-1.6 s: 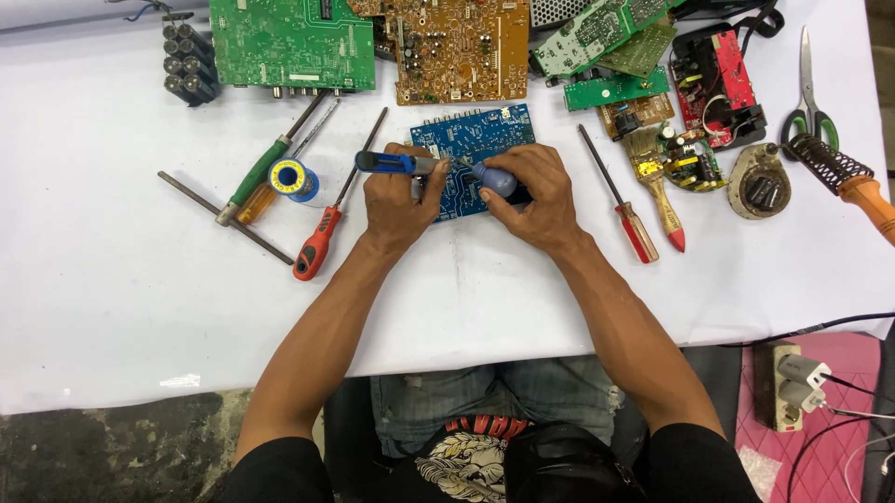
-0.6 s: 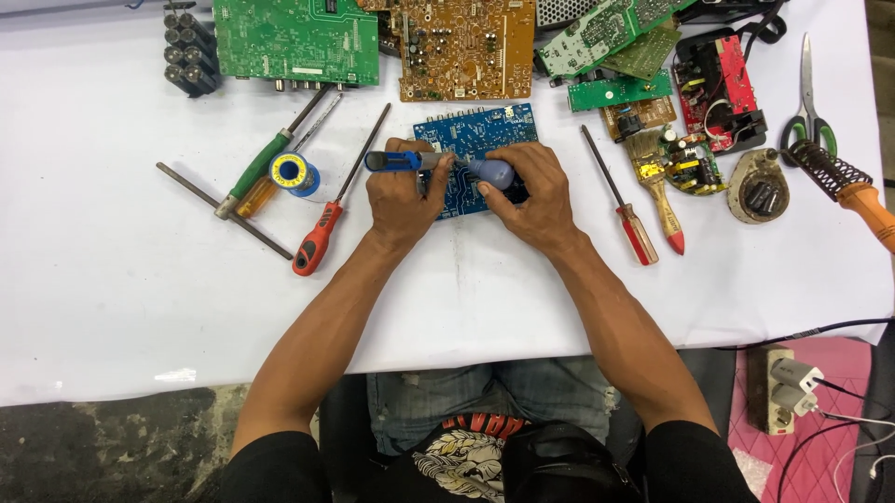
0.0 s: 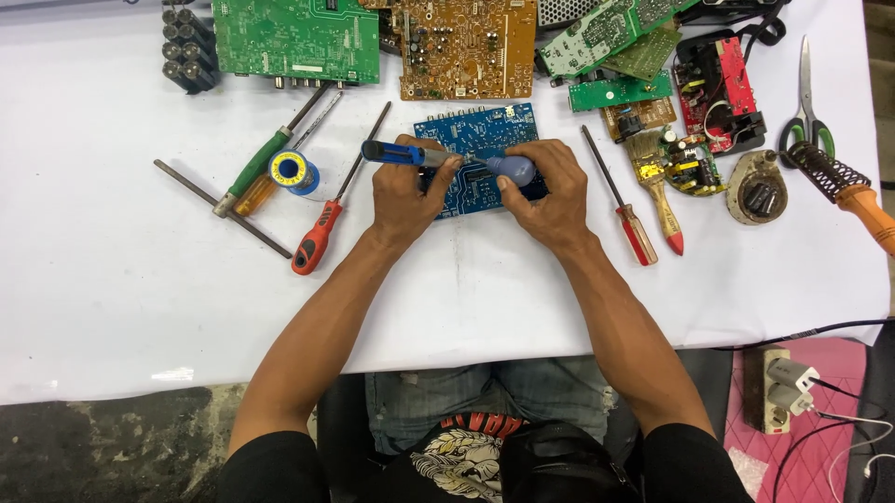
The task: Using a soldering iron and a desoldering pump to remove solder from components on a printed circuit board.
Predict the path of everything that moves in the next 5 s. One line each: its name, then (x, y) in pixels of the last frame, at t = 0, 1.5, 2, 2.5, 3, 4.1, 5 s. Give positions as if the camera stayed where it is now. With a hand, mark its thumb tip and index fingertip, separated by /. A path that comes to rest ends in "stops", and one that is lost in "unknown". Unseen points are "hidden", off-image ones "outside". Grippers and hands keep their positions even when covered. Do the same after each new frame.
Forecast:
blue and grey desoldering pump: (408, 155) (413, 168) (411, 166) (415, 169) stops
purple-handled soldering iron: (512, 168) (519, 156) (522, 148) (512, 160) (533, 147) (513, 160) (521, 152)
right hand: (499, 173)/(509, 151) (509, 158)/(520, 137) (510, 155)/(524, 133) (501, 166)/(513, 142) (520, 154)/(534, 131) (504, 166)/(515, 140) (507, 160)/(521, 136)

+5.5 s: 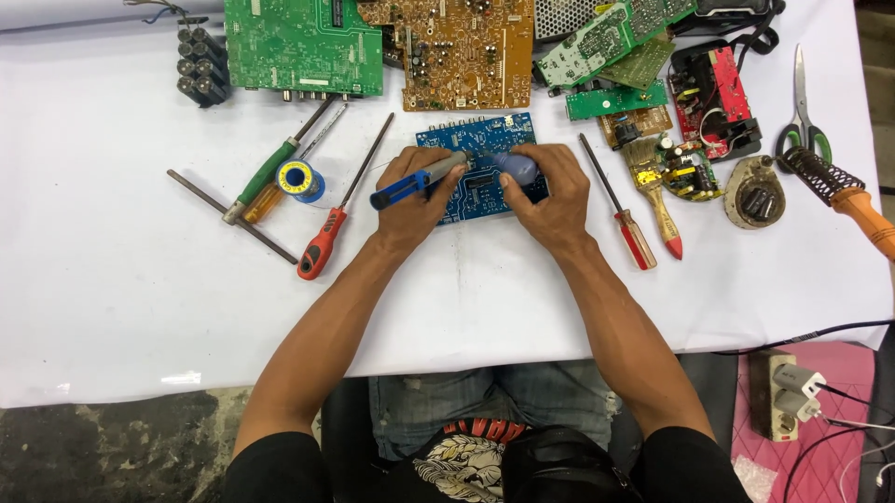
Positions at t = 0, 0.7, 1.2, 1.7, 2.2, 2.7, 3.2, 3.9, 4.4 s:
blue and grey desoldering pump: (417, 182) (423, 181) (429, 184) (433, 188) (424, 181) stops
purple-handled soldering iron: (515, 166) (525, 164) (523, 167) (526, 161) (533, 160) (525, 162) (521, 161) (519, 162) (527, 158)
right hand: (503, 173)/(514, 151) (511, 168)/(524, 147) (510, 170)/(522, 150) (514, 165)/(527, 143) (518, 162)/(531, 143) (513, 164)/(525, 145) (509, 164)/(521, 144) (507, 165)/(521, 142) (513, 162)/(527, 139)

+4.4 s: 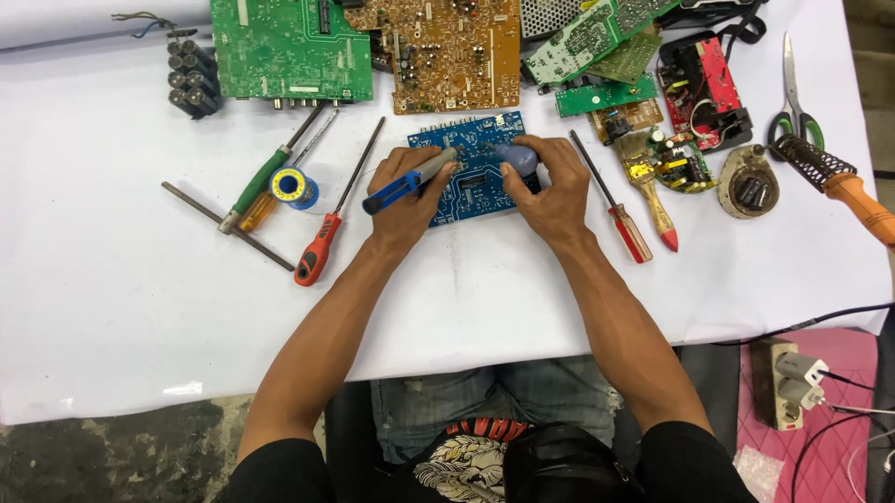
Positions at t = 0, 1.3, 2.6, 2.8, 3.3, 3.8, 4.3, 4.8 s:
blue and grey desoldering pump: (410, 182) (418, 187) (445, 169) (444, 169) (438, 169) (435, 160) (426, 156) (424, 155)
purple-handled soldering iron: (517, 158) (542, 155) (547, 153) (554, 145) (542, 157) (543, 159) (544, 151) (532, 133)
left hand: (454, 164)/(443, 153) (462, 172)/(452, 161) (496, 163)/(484, 151) (495, 162)/(485, 151) (489, 163)/(480, 152) (487, 158)/(477, 149) (480, 155)/(469, 145) (475, 150)/(463, 140)
right hand: (504, 162)/(517, 138) (531, 155)/(541, 138) (537, 153)/(546, 137) (543, 148)/(551, 133) (534, 157)/(543, 141) (532, 156)/(541, 140) (533, 151)/(542, 135) (518, 142)/(526, 114)

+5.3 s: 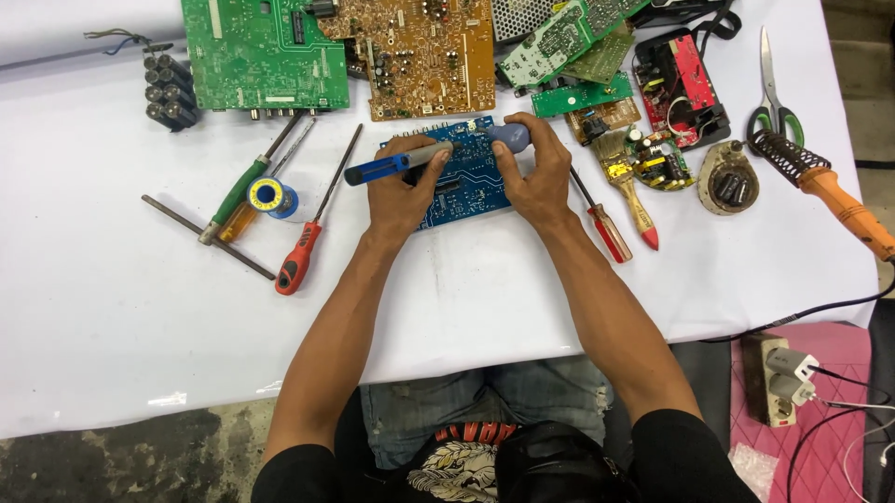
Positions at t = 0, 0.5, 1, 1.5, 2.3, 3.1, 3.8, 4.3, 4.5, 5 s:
purple-handled soldering iron: (509, 137) (512, 143) (510, 147) (511, 147) (515, 144) (507, 144) (494, 149) (503, 143) (495, 154) (500, 148)
right hand: (495, 144)/(504, 122) (500, 146)/(509, 129) (500, 150)/(510, 135) (503, 146)/(511, 132) (502, 146)/(512, 129) (498, 149)/(508, 129) (484, 158)/(492, 133) stops

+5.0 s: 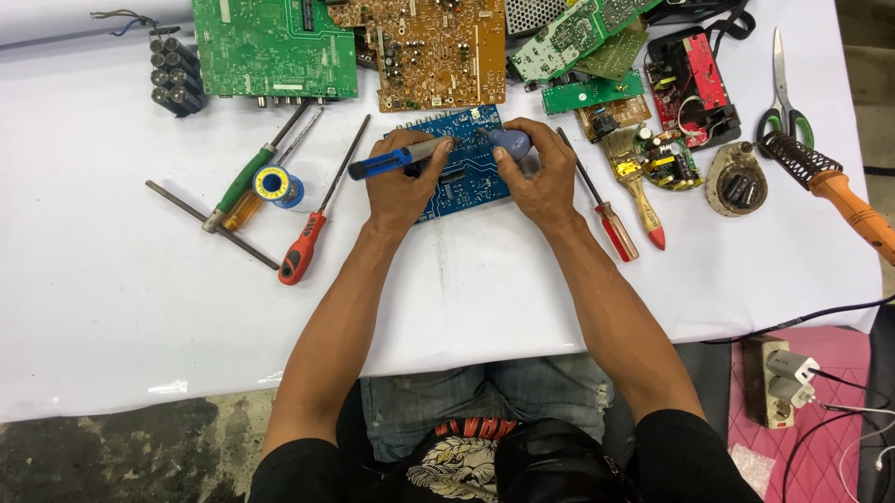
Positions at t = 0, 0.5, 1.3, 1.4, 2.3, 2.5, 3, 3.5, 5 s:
blue and grey desoldering pump: (400, 156) (402, 158) (382, 147) (384, 147) (380, 152) (377, 153) (378, 152) (379, 156) (396, 157)
purple-handled soldering iron: (510, 141) (513, 140) (501, 144) (505, 141) (486, 151) (489, 144) (490, 143) (486, 153) (508, 149)
left hand: (451, 143)/(437, 143) (453, 143)/(439, 141) (437, 134)/(424, 133) (440, 134)/(426, 133) (435, 137)/(418, 144) (433, 136)/(416, 145) (430, 130)/(414, 143) (434, 132)/(417, 141) (453, 145)/(438, 142)
right hand: (499, 148)/(507, 127) (498, 148)/(508, 126) (489, 153)/(501, 128) (493, 151)/(504, 127) (475, 163)/(484, 135) (477, 160)/(486, 132) (476, 161)/(485, 131) (475, 164)/(482, 136) (498, 155)/(505, 134)

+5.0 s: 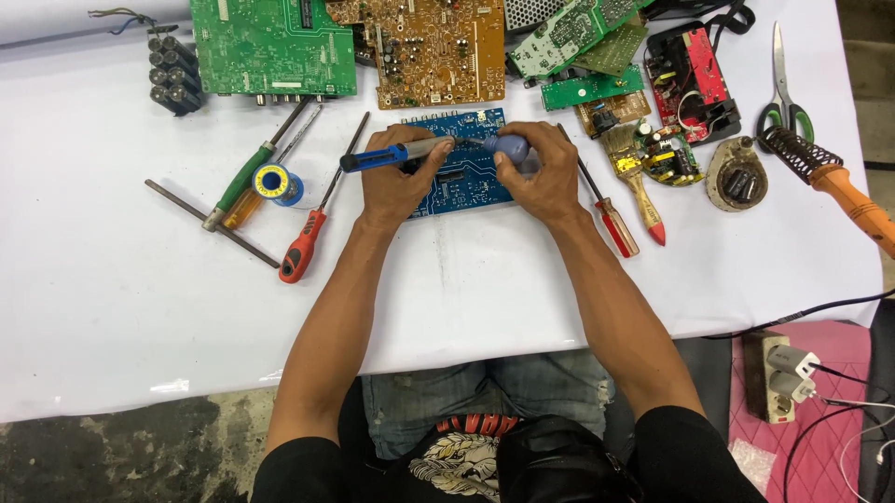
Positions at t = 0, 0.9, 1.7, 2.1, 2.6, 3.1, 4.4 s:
blue and grey desoldering pump: (396, 154) (399, 157) (396, 155) (389, 160) (360, 148) (378, 169) (376, 169)
purple-handled soldering iron: (508, 145) (519, 144) (504, 143) (492, 142) (482, 156) stops
left hand: (452, 142)/(437, 138) (456, 146)/(443, 143) (450, 141)/(436, 142) (441, 135)/(425, 139) (421, 139)/(408, 137) (425, 146)/(412, 144) (427, 146)/(411, 145)
right hand: (498, 152)/(504, 130) (502, 151)/(510, 132) (492, 151)/(500, 127) (479, 157)/(489, 127) (470, 167)/(477, 138) stops

